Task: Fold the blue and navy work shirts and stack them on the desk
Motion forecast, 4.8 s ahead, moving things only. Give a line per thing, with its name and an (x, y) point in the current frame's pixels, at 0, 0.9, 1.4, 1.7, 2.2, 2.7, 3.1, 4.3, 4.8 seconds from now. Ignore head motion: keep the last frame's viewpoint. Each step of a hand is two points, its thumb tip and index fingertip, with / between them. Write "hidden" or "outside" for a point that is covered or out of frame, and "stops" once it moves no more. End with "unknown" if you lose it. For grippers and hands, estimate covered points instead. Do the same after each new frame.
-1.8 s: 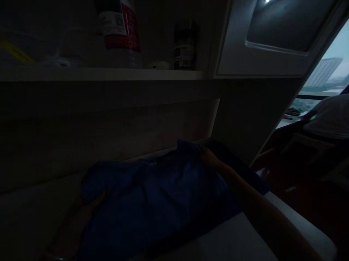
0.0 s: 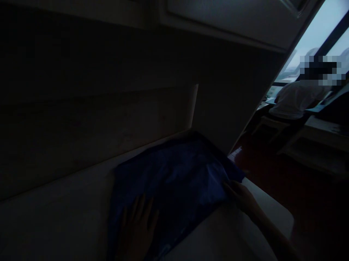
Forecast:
blue work shirt with thin stripes: (169, 188) (169, 186) (169, 186) (170, 187) (166, 193) (167, 192) (170, 193) (170, 199) (171, 196)
left hand: (154, 216)/(152, 200) (170, 205)/(167, 190) (170, 202)/(166, 188) (176, 207)/(173, 187) (193, 228)/(191, 201) (197, 192)/(191, 177) (192, 206)/(188, 190) (117, 225)/(119, 221) (110, 213)/(115, 207)

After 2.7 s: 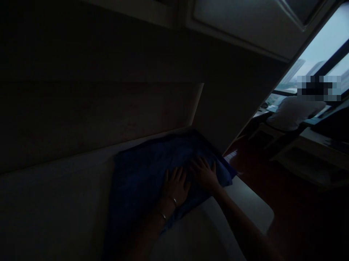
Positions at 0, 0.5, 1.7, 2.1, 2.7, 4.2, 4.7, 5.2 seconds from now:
blue work shirt with thin stripes: (164, 181) (166, 183) (167, 187) (167, 185) (188, 252) outside outside outside
left hand: (192, 183)/(188, 170) (186, 196)/(183, 182) (116, 204)/(118, 201) (110, 193)/(115, 189) outside outside outside unknown

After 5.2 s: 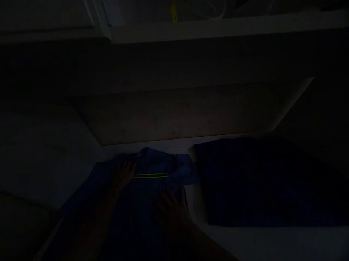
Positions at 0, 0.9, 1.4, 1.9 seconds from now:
blue work shirt with thin stripes: (139, 203) (142, 219) (143, 207) (139, 204)
right hand: (156, 218)/(153, 203) (184, 187)/(187, 176) stops

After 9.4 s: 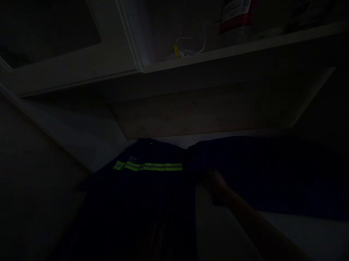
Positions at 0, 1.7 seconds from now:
navy work shirt with wide stripes: (142, 203) (162, 161)
left hand: (165, 248)/(163, 226) (198, 164)/(197, 164)

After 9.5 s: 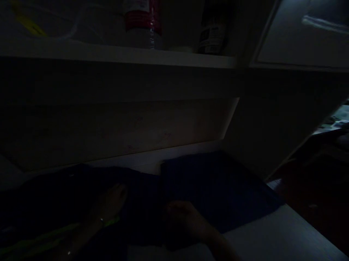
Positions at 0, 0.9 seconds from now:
navy work shirt with wide stripes: (76, 214) (95, 211)
left hand: (136, 197)/(138, 200) (171, 189)/(171, 191)
right hand: (168, 204)/(164, 211) (256, 183)/(251, 182)

